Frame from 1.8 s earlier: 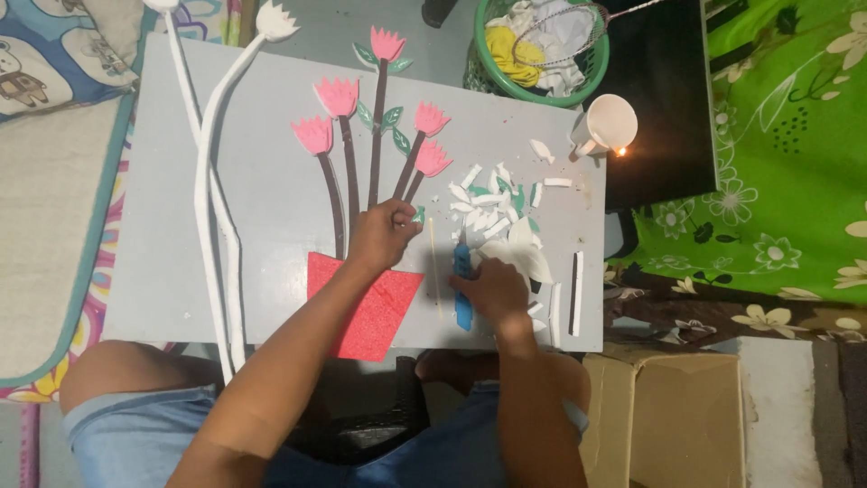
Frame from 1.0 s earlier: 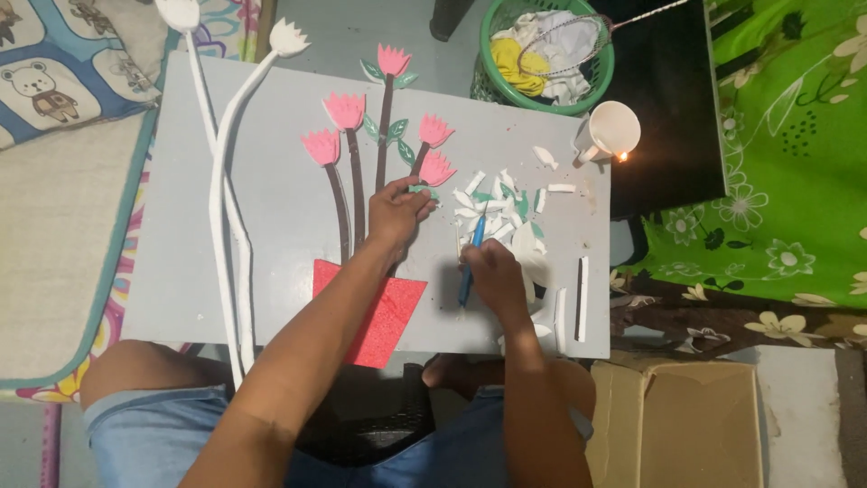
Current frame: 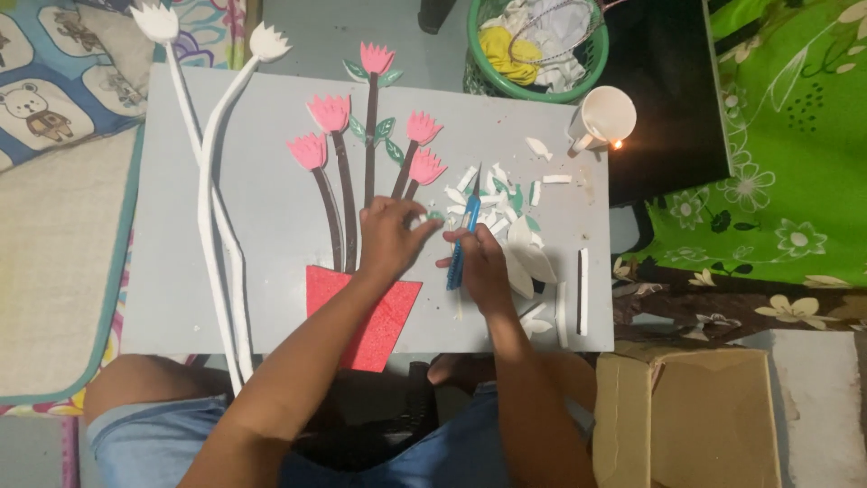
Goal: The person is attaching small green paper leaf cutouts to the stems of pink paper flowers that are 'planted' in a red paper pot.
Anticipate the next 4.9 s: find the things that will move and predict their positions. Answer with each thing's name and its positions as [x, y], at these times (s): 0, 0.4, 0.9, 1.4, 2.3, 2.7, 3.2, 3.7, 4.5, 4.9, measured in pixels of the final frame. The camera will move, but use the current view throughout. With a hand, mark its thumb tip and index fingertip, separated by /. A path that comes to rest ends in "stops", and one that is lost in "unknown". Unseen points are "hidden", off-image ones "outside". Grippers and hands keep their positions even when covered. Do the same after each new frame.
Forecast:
blue craft knife: [466, 230] [451, 239] [445, 247] [431, 266] [429, 271] [429, 271] [429, 268] [427, 263] [435, 277] [442, 282]
small green leaf cutout: [435, 217] [416, 231] stops
left hand: [436, 224]/[425, 216] [422, 251]/[412, 232] [413, 240]/[409, 234] [406, 239]/[406, 236] [409, 237]/[408, 239] [408, 236]/[408, 238] [410, 234]/[408, 236] [408, 234]/[407, 234] [422, 223]/[416, 220] [407, 209]/[406, 210]
right hand: [460, 229]/[450, 238] [442, 242]/[441, 256] [449, 256]/[443, 266] [437, 289]/[441, 280] [435, 289]/[441, 283] [434, 289]/[440, 285] [434, 285]/[439, 283] [431, 277]/[438, 273] [441, 297]/[446, 288] [447, 298]/[455, 284]

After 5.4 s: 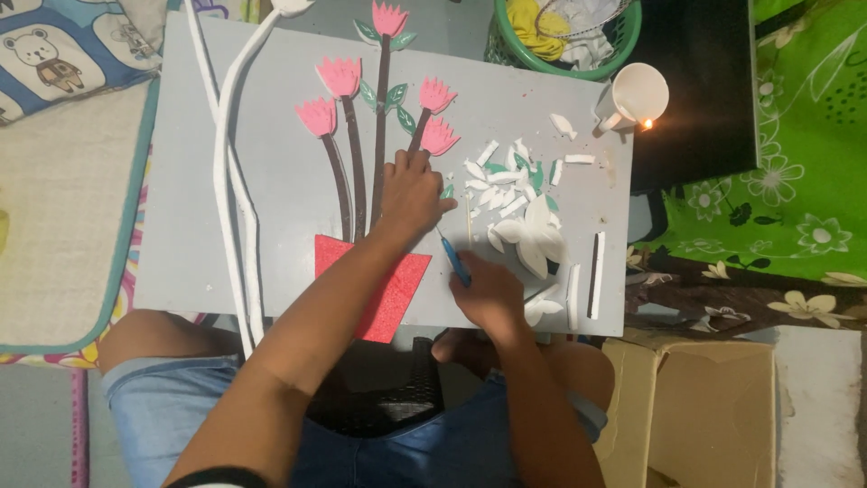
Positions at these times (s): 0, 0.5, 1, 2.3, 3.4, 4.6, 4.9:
small green leaf cutout: [448, 192] [454, 200] [458, 204] [449, 227] [429, 217] [425, 225] [445, 232]
translucent glue stick: [469, 225] [469, 225] [469, 225] [469, 225] [469, 225] [594, 207] [539, 203]
left hand: [447, 200]/[436, 194] [461, 195]/[446, 196] [460, 207]/[445, 211] [436, 236]/[433, 217] [432, 228]/[422, 211] [428, 236]/[416, 217] [446, 240]/[440, 221]
right hand: [454, 277]/[461, 258] [467, 225]/[465, 219] [457, 224]/[468, 199] [439, 234]/[448, 214] [481, 233]/[482, 240] [599, 197]/[594, 192] [555, 231]/[548, 227]

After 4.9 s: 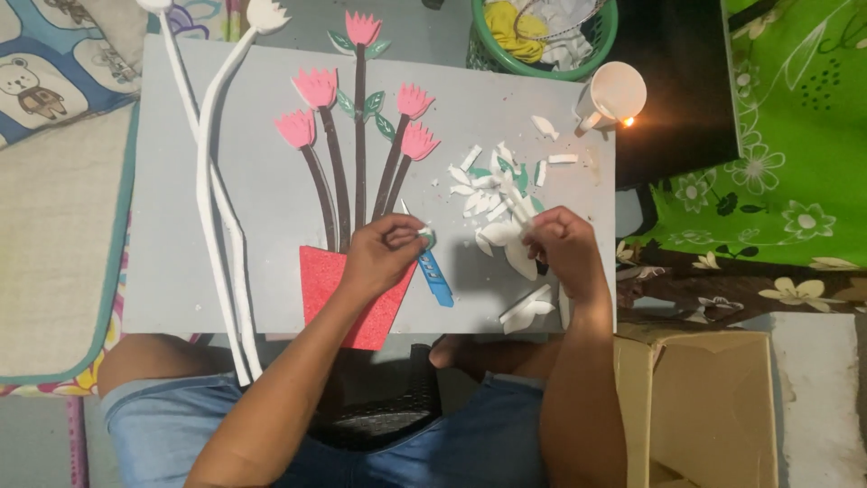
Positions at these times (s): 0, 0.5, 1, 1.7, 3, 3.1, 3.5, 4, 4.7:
small green leaf cutout: [427, 237] [477, 217] [459, 233] [455, 244] [428, 261] [427, 262] [428, 265] [423, 265] [414, 236]
translucent glue stick: [518, 203] [496, 218] [592, 206] [605, 169] [463, 236] [462, 235] [461, 238] [458, 238] [462, 230]
left hand: [429, 245]/[422, 227] [470, 225]/[470, 204] [454, 242]/[460, 226] [449, 250]/[446, 234] [419, 271]/[419, 247] [419, 275]/[420, 250] [421, 275]/[424, 252] [417, 275]/[423, 253] [415, 244]/[401, 222]
right hand: [538, 230]/[530, 226] [527, 242]/[516, 244] [594, 193]/[595, 193] [611, 176]/[602, 169] [476, 226]/[468, 220] [476, 227]/[468, 221] [469, 234]/[461, 227] [471, 226]/[461, 223] [426, 258]/[426, 234]

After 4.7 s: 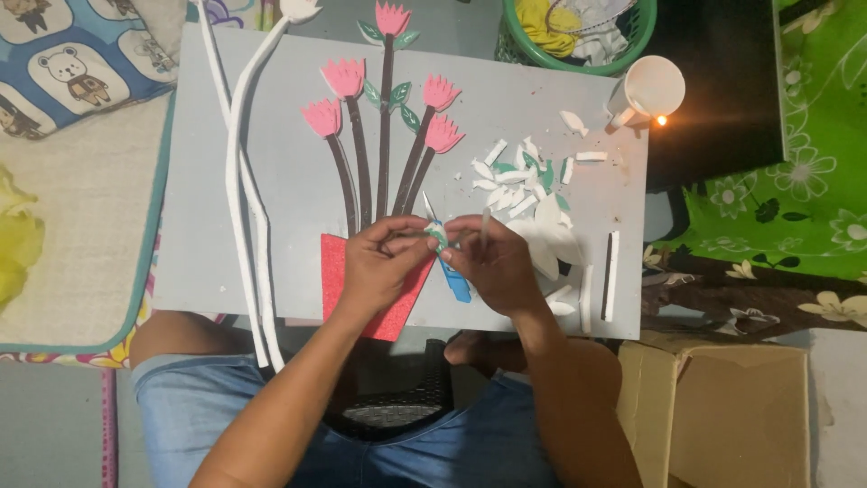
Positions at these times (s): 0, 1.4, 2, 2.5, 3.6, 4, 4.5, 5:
small green leaf cutout: [436, 237] [449, 238] [452, 242] [445, 253] [453, 233] [451, 224] [445, 216] [442, 212]
translucent glue stick: [485, 233] [493, 236] [492, 231] [485, 225] [586, 217] [630, 177] [632, 174] [623, 177]
left hand: [436, 246]/[424, 222] [438, 252]/[434, 219] [439, 247]/[441, 241] [434, 243]/[440, 242] [443, 233]/[452, 203] [441, 226]/[450, 203] [435, 220]/[443, 196] [434, 215]/[440, 193]
right hand: [447, 260]/[448, 235] [462, 241]/[453, 232] [464, 239]/[452, 232] [461, 256]/[458, 237] [609, 181]/[607, 162] [645, 162]/[638, 159] [640, 165]/[632, 157] [636, 166]/[630, 161]

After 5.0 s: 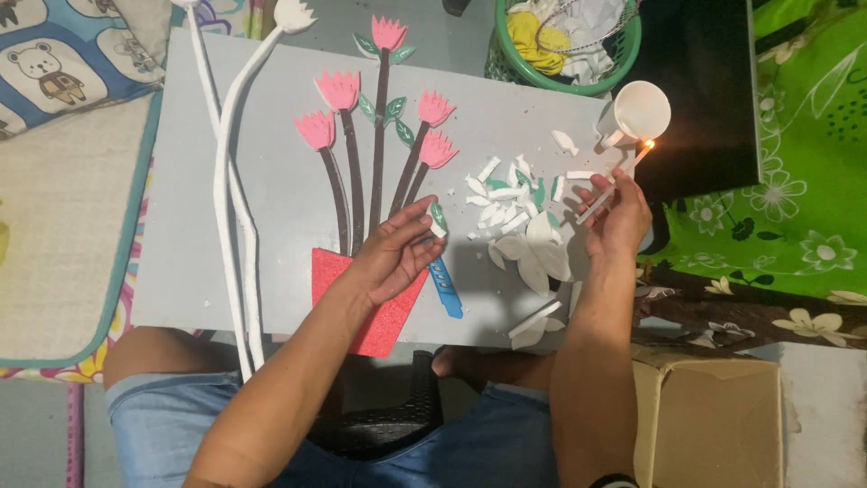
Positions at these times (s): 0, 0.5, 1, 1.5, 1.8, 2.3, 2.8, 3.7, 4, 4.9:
small green leaf cutout: [436, 218] [434, 217] [431, 214] [415, 208] [419, 211] [422, 213] [426, 220] [417, 219] [438, 236] [486, 201]
translucent glue stick: [612, 186] [614, 184] [588, 207] [474, 218] [456, 223] [456, 214] [462, 221] hidden hidden [480, 290]
left hand: [428, 221]/[434, 199] [425, 220]/[430, 196] [421, 217]/[425, 195] [408, 207]/[404, 193] [411, 210]/[408, 195] [414, 211]/[413, 197] [417, 216]/[419, 205] [412, 218]/[407, 196] [431, 226]/[429, 203] [425, 200]/[427, 183]
right hand: [625, 176]/[619, 171] [623, 178]/[620, 173] [616, 180]/[620, 175] [472, 221]/[469, 209] [455, 223]/[453, 215] [453, 216]/[453, 209] [454, 220]/[453, 222] [468, 250]/[466, 239] [452, 247]/[433, 223] [484, 215]/[485, 196]

